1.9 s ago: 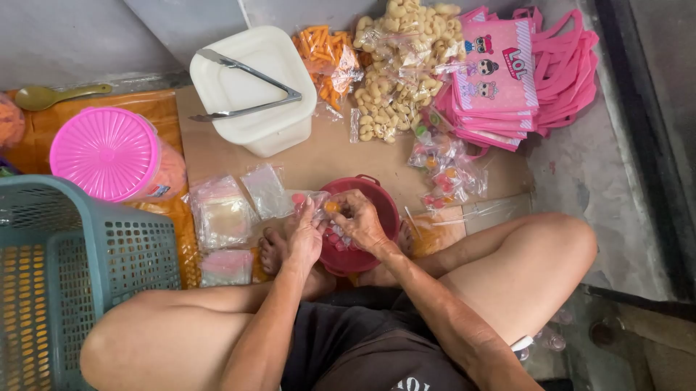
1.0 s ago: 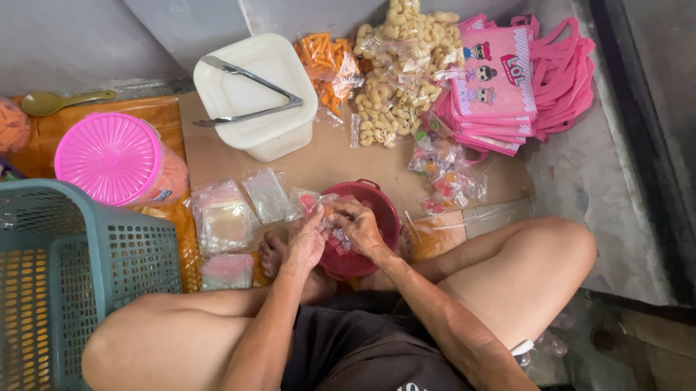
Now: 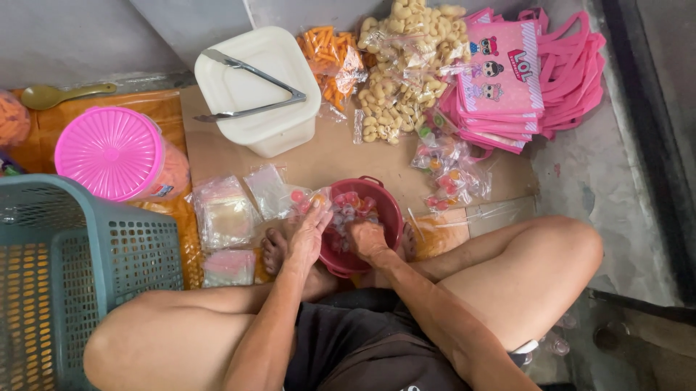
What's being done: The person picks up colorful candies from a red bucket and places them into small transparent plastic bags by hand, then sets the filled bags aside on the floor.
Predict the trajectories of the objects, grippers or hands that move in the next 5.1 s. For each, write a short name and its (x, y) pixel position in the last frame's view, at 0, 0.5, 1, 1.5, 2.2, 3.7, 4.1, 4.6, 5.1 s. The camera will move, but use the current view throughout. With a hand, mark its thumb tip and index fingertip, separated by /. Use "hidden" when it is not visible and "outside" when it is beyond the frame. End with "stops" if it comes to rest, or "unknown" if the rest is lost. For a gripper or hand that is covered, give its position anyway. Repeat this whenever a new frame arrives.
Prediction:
small clear plastic bag: (309, 201) (310, 202) (313, 200) (316, 199) (320, 198) (340, 205) (343, 207) (346, 212) (347, 215)
orange jelly candy: (320, 200) (320, 200) (322, 198) (324, 194) (328, 193) (334, 213) (336, 216) (339, 221) hidden
left hand: (324, 202)/(318, 197) (323, 201)/(317, 197) (326, 201)/(318, 196) (332, 200)/(326, 196) (310, 195)/(308, 193) (334, 200)/(334, 205) (337, 197)/(338, 200) (346, 200)/(349, 201) (348, 204)/(349, 204)
right hand: (350, 239)/(354, 236) (350, 244)/(348, 240) (348, 208)/(354, 187) (340, 206)/(337, 210) (341, 209)/(339, 206) (357, 194)/(361, 185) (353, 195)/(358, 181) (352, 198)/(359, 183) (349, 202)/(356, 188)

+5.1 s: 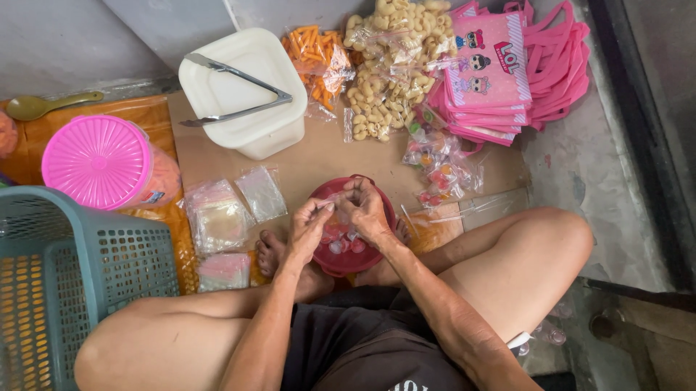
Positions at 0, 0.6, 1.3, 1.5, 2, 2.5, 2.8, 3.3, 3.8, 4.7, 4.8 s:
small clear plastic bag: (336, 215) (335, 213) (338, 208) (339, 209) (453, 173) stops
small clear plastic bag: hidden hidden hidden hidden (260, 191) (270, 198) (266, 187) (319, 195) (311, 211) stops
left hand: (336, 204)/(336, 203) (332, 205)/(319, 191) (321, 203)/(310, 194) (321, 202)/(308, 193) (277, 219)/(271, 209) (275, 219)/(276, 217) (255, 185)/(255, 189) (341, 214)/(321, 197) (329, 208)/(321, 208) (328, 204)/(323, 201) (325, 206)/(318, 201)
right hand: (338, 202)/(344, 187) (334, 203)/(341, 191) (351, 194)/(357, 187) (354, 193)/(358, 189) (485, 159)/(514, 152) (413, 159)/(433, 143) (376, 170)/(385, 153) (337, 205)/(343, 191) (369, 231)/(370, 232) (329, 212)/(327, 205) (328, 214)/(324, 205)

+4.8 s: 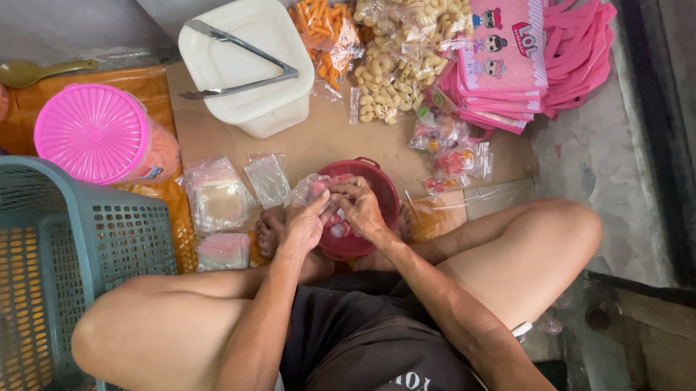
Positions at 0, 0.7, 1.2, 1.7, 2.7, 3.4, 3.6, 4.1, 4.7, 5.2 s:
small clear plastic bag: (311, 192) (317, 191) (301, 187) (299, 185) (313, 188) (316, 184) (315, 186) (307, 185) (305, 185) (314, 185)
white jelly candy: hidden hidden hidden hidden hidden hidden hidden hidden (348, 176) (329, 183)
left hand: (331, 188)/(323, 183) (338, 186)/(325, 178) (316, 180)/(301, 176) (299, 173)/(299, 176) (329, 182)/(318, 180) (311, 178)/(317, 174) (314, 178)/(318, 171) (309, 180)/(293, 179) (318, 180)/(296, 178) (331, 184)/(306, 178)
right hand: (333, 197)/(330, 187) (335, 194)/(335, 190) (339, 232)/(339, 224) (334, 230)/(333, 221) (328, 195)/(331, 187) (331, 196)/(329, 192) (332, 198)/(327, 194) (344, 213)/(343, 206) (342, 180)/(345, 168) (336, 186)/(334, 178)

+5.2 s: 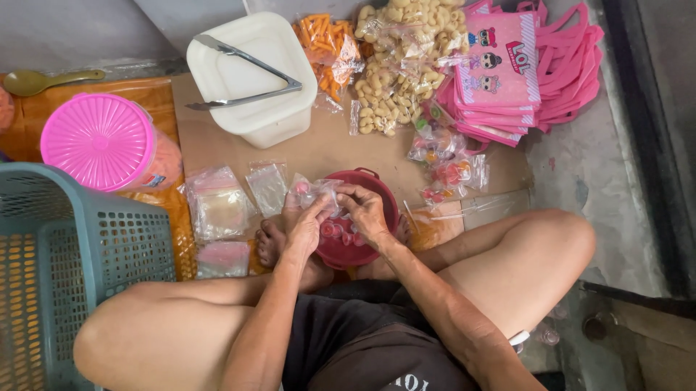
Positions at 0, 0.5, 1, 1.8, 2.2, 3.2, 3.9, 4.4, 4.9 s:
small clear plastic bag: (315, 194) (310, 192) (311, 193) (300, 193) (300, 195) (308, 192) (310, 194) (316, 194) (331, 199)
green jelly candy: hidden hidden hidden hidden (347, 225) (330, 193) (323, 199) (326, 195) (340, 205)
white jelly candy: (329, 192) (316, 189) (316, 189) (306, 187) (306, 188) (311, 187) (315, 186) (317, 186) hidden
left hand: (331, 193)/(307, 187) (327, 193)/(301, 189) (326, 195)/(301, 191) (317, 190)/(291, 190) (315, 190)/(291, 189) (329, 193)/(300, 186) (323, 192)/(310, 195) (325, 191)/(305, 190) (325, 195)/(316, 195)
right hand: (336, 196)/(334, 187) (362, 219)/(363, 218) (357, 212)/(356, 204) (343, 234)/(338, 226) (352, 215)/(349, 212) (332, 194)/(329, 187) (325, 202)/(330, 195) (330, 199)/(332, 198) (338, 193)/(342, 192)

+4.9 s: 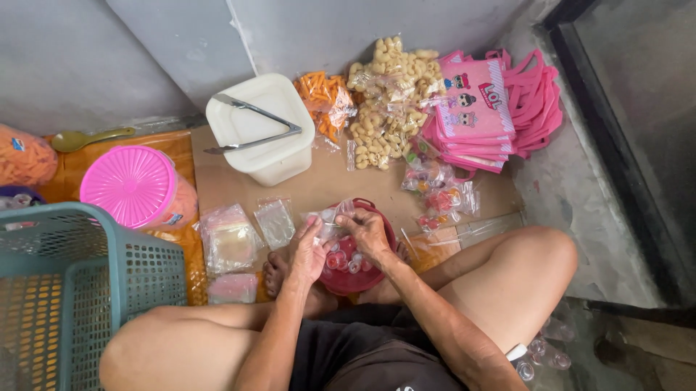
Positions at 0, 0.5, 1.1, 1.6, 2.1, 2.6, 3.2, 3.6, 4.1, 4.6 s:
small clear plastic bag: (327, 223) (344, 237) (345, 237) (348, 237) (351, 239) (350, 237) (355, 237) (355, 235) (359, 233) (459, 193)
green jelly candy: (336, 228) (350, 235) (349, 236) (351, 236) (354, 238) (353, 237) (356, 240) (360, 239) (367, 236) (451, 185)
left hand: (322, 219)/(314, 220) (343, 236)/(340, 225) (345, 224)/(347, 224) (346, 223)/(345, 228) (349, 225)/(350, 227) (348, 224)/(348, 224) (346, 233)/(346, 230) (341, 233)/(342, 230) (343, 230)/(345, 228) (287, 238)/(290, 234)
right hand: (333, 216)/(336, 216) (352, 226)/(353, 223) (358, 225)/(363, 217) (356, 223)/(362, 216) (354, 224)/(361, 215) (356, 225)/(363, 216) (353, 226)/(361, 218) (362, 224)/(370, 217) (371, 217)/(377, 212) (465, 196)/(488, 198)

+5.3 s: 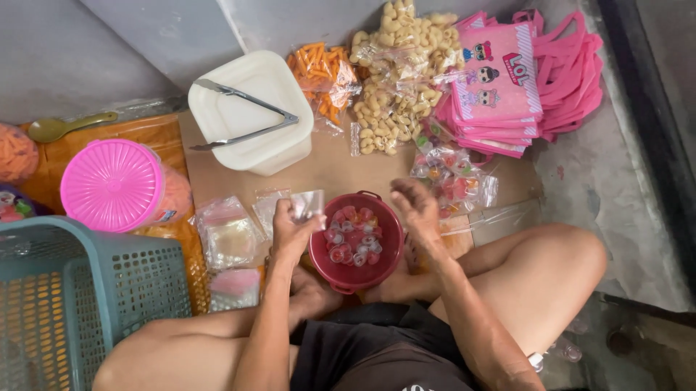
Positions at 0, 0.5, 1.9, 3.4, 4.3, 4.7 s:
small clear plastic bag: (304, 205) (334, 225) (319, 232) (305, 226) stops
left hand: (326, 216)/(302, 206) (363, 243)/(348, 230) (334, 223)/(328, 216) (316, 217)/(306, 214) stops
right hand: (392, 192)/(396, 179) (349, 226)/(354, 222) (345, 230)/(344, 228) (343, 263)/(330, 258) (338, 268)/(337, 264) (342, 265)/(337, 259)

